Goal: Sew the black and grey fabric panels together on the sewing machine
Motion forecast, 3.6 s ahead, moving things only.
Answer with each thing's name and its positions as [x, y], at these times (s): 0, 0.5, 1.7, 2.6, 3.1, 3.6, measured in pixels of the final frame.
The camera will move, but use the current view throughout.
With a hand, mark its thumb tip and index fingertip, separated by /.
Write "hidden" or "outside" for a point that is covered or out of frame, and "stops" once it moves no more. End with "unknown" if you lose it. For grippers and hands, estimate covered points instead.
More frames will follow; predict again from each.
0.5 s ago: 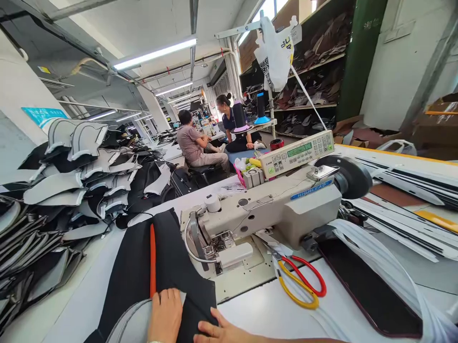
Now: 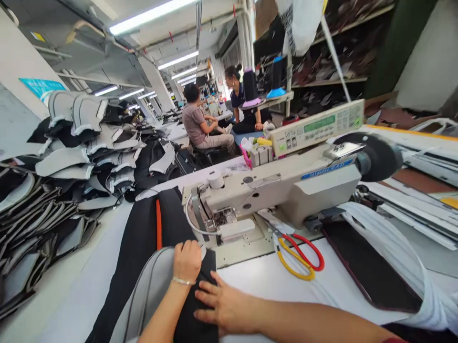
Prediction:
black fabric panel with orange stripe: [152, 250] [149, 264] [152, 263] [152, 259] stops
grey curved fabric panel: [149, 293] [150, 310] [162, 296] [169, 293] [167, 294] [165, 295]
left hand: [197, 249]/[199, 254] [208, 256]/[207, 260] [204, 262]/[211, 255] [207, 266]/[215, 257] stops
right hand: [209, 336]/[196, 315] [212, 338]/[198, 311] [211, 327]/[203, 308] [213, 328]/[208, 315] [208, 313]/[206, 311] [208, 315]/[202, 307]

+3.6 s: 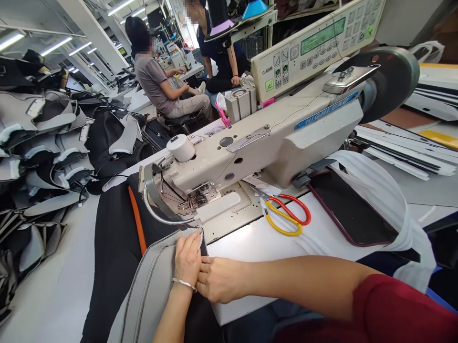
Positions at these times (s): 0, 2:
grey curved fabric panel: [152, 288] [158, 276]
left hand: [195, 246]/[202, 235] [200, 234]/[203, 227]
right hand: [202, 292]/[195, 285] [219, 275]/[214, 271]

